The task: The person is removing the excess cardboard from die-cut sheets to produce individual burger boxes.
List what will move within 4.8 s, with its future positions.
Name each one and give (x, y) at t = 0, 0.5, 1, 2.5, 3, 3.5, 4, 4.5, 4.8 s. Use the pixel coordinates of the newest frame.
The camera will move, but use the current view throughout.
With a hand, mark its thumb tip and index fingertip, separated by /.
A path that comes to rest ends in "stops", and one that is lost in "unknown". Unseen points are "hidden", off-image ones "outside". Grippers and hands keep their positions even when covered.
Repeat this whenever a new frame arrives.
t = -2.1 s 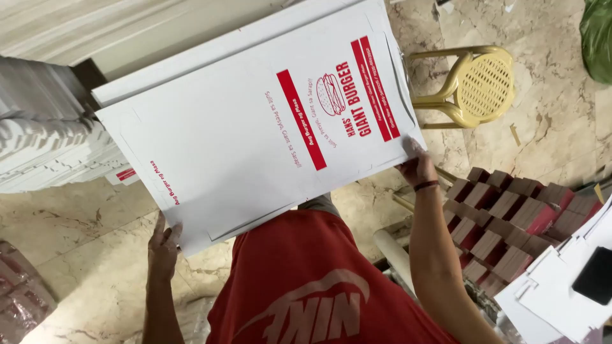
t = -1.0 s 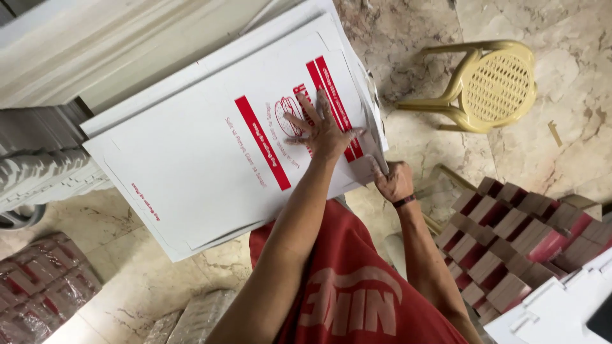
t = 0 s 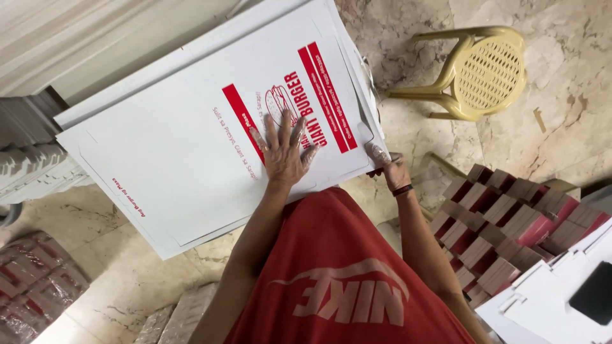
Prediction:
white printed die-cut burger box sheets: (222, 132) (222, 132) (219, 136) (215, 136) (208, 133) (204, 127) (209, 133) stops
left hand: (319, 146)/(303, 114) (358, 116)/(325, 76) (316, 96)/(300, 57) (319, 90)/(321, 60) (304, 45)/(285, 1) (292, 56)/(289, 41) (295, 39)/(302, 17) (290, 58)/(298, 60) (287, 65)/(301, 63)
right hand: (376, 150)/(372, 165) (379, 156)/(380, 178) (385, 149)/(381, 148) (331, 55)/(359, 66) (339, 11)/(336, 29) outside/(331, 22) (321, 30)/(332, 36) (330, 26)/(330, 18) (339, 23)/(338, 20)

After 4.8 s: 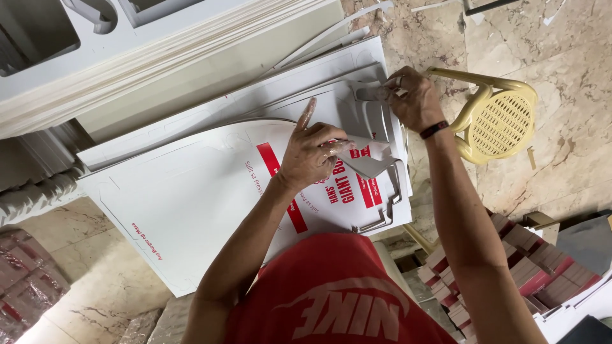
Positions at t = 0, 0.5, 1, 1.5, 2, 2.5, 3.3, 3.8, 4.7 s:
white printed die-cut burger box sheets: (245, 194) (247, 196) (248, 196) (247, 198) (244, 207) (247, 211) (257, 196) (275, 313) outside
stack of white die-cut cardboard sheets: (247, 169) (247, 169) (247, 169) (247, 169) (247, 169) (247, 169) (247, 169) (271, 167) (277, 169)
left hand: (339, 141)/(356, 145) (346, 126)/(361, 126) (336, 126)/(363, 126) (347, 138)/(362, 141) (356, 176)/(360, 175) (344, 164)/(359, 165) (299, 130)/(295, 116) (251, 323)/(288, 301) outside
right hand: (387, 95)/(386, 92) (381, 97)/(385, 74) (377, 88)/(389, 54) (394, 73)/(389, 64) (384, 93)/(387, 80) (394, 104)/(396, 97) (385, 133)/(390, 122) (385, 136)/(391, 125) (330, 255)/(299, 242)

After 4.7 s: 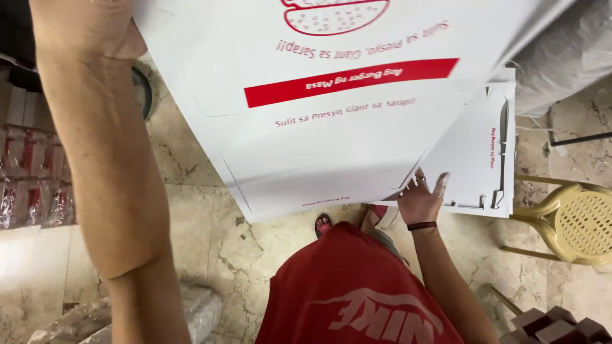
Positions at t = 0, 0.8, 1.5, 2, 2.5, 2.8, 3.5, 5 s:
white printed die-cut burger box sheets: (335, 96) (303, 114) (384, 147) (391, 145) (400, 139) (398, 131) (401, 133) (386, 138)
left hand: outside/(209, 21) (145, 122)/(157, 107) (307, 189)/(307, 186) (286, 182)/(268, 176) (287, 173)/(271, 166) (295, 114)/(274, 108) (291, 91)/(291, 85) (298, 89)/(305, 60)
right hand: (448, 177)/(417, 169) (434, 181)/(429, 182) (503, 135)/(504, 129) (503, 128)/(511, 129) (514, 132)/(518, 139) (511, 136)/(519, 142) (496, 133)/(503, 140) (482, 206)/(476, 223)

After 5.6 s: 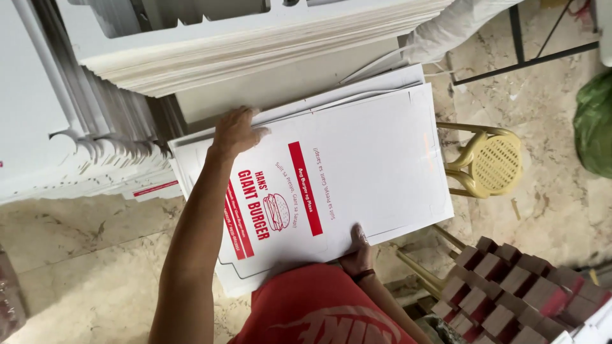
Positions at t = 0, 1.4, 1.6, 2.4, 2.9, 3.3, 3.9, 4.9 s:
white printed die-cut burger box sheets: (320, 186) (369, 240) (359, 228) (333, 148) (337, 149) (320, 152) (308, 153) (309, 149)
stack of white die-cut cardboard sheets: (316, 180) (372, 250) (360, 236) (334, 155) (338, 153) (322, 154) (306, 160) (305, 155)
left hand: (270, 130)/(257, 111) (363, 340)/(362, 319) (390, 324)/(388, 305) (423, 221)/(420, 206) (248, 273)/(234, 271) (231, 248)/(223, 243) (223, 238)/(210, 231) (230, 235)/(205, 231)
right hand: (354, 220)/(347, 217) (404, 208)/(398, 196) (377, 192)/(370, 179) (447, 161)/(452, 152) (448, 147)/(432, 142) (426, 160)/(433, 168) (432, 164)/(437, 163) (441, 180)/(443, 182)

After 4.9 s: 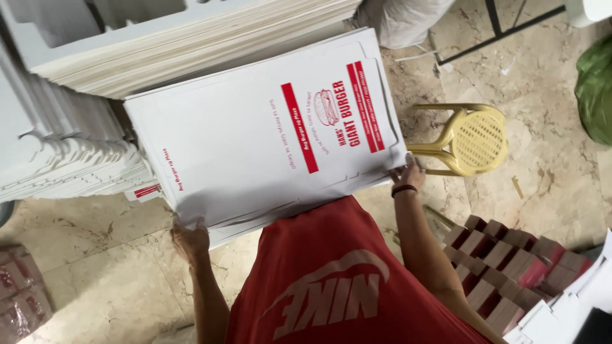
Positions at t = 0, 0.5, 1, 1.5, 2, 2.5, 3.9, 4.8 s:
white printed die-cut burger box sheets: (268, 132) (269, 133) (271, 133) (274, 133) (277, 137) (276, 145) (271, 145) (283, 139)
left hand: (201, 218)/(177, 215) (203, 215)/(177, 212) (199, 216)/(180, 212) (196, 212)/(180, 214) (189, 214)/(174, 212) (366, 192)/(360, 149) (348, 151)/(333, 157) (356, 156)/(348, 164)
right hand: (407, 154)/(413, 156) (401, 136)/(410, 138) (395, 137)/(407, 134) (389, 138)/(396, 133) (394, 151)/(398, 149) (398, 130)/(403, 110) (384, 155)/(397, 136) (399, 136)/(392, 143)

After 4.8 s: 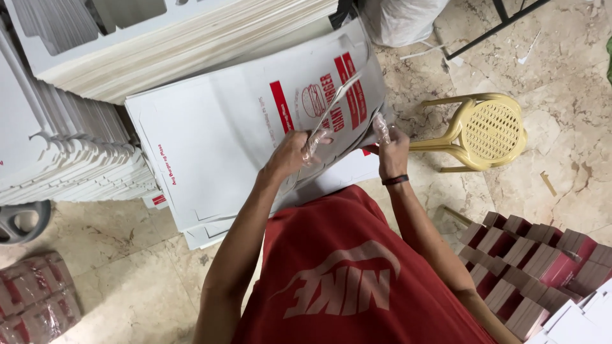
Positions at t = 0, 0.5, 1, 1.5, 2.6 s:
left hand: (327, 143)/(324, 153) (353, 150)/(350, 140) (327, 124)/(324, 113) (336, 128)/(329, 118) (355, 153)/(366, 118)
right hand: (377, 123)/(374, 132) (374, 127)/(378, 141) (403, 124)/(381, 126) (397, 122)/(383, 129) (387, 141)/(389, 133)

